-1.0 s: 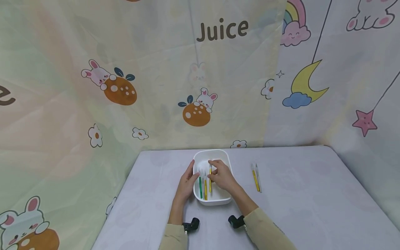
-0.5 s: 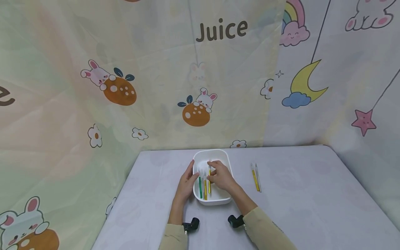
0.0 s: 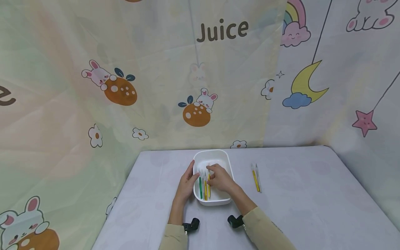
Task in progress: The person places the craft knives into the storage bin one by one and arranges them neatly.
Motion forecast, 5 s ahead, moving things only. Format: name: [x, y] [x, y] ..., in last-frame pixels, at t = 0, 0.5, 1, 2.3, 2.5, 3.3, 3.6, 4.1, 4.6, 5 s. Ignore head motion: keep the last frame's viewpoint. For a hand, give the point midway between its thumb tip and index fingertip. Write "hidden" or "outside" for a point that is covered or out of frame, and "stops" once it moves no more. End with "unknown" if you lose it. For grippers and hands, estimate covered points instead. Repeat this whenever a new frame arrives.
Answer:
right hand: [208, 176] [207, 180] [207, 182] [211, 166] [213, 164] [223, 162] [227, 162] [231, 162] [236, 162] [240, 162]

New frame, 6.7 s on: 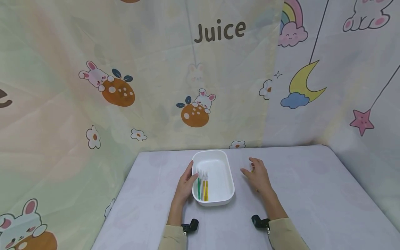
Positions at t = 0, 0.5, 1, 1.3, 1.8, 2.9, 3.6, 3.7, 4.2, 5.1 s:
gold craft knife: hidden hidden hidden hidden hidden [244, 178] [243, 176] [243, 175] [241, 171] [233, 170]
right hand: [248, 164] [247, 166] [245, 168] [243, 170] [243, 171] [244, 168] [245, 164] [245, 164] [242, 161] [234, 159]

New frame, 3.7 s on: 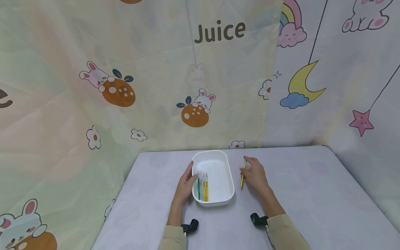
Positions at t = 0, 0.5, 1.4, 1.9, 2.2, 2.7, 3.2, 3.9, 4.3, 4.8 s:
gold craft knife: [243, 175] [241, 171] [233, 170] [226, 172] [222, 172] [219, 173] [215, 173] [212, 176] stops
right hand: [244, 164] [242, 161] [233, 159] [226, 161] [223, 161] [219, 162] [215, 162] [212, 166] [211, 168] [211, 169]

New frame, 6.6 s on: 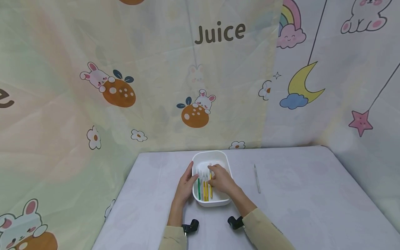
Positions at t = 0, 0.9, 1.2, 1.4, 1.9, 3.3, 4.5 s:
right hand: [209, 176] [207, 182] [207, 182] [207, 183] [207, 182] [210, 169] [220, 160]

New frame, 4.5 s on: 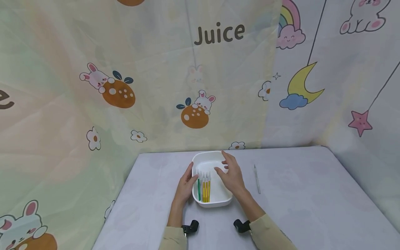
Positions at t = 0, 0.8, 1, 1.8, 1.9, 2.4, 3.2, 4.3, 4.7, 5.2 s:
right hand: [220, 160] [229, 160] [232, 159] [236, 159] [236, 160] [243, 159] [250, 159] [255, 160] stops

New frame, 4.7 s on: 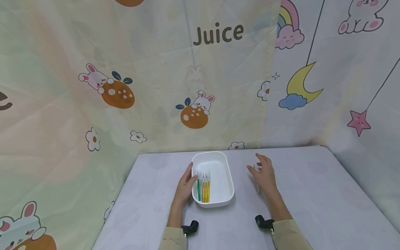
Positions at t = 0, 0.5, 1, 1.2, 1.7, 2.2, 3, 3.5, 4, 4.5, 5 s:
silver craft knife: [256, 180] [256, 180] [256, 180] [256, 180] hidden hidden [254, 180] [250, 180] [249, 175] stops
right hand: [255, 160] [255, 162] [254, 165] [253, 167] [251, 170] [251, 172] [255, 168] [252, 169] [252, 166] [253, 165] [250, 163]

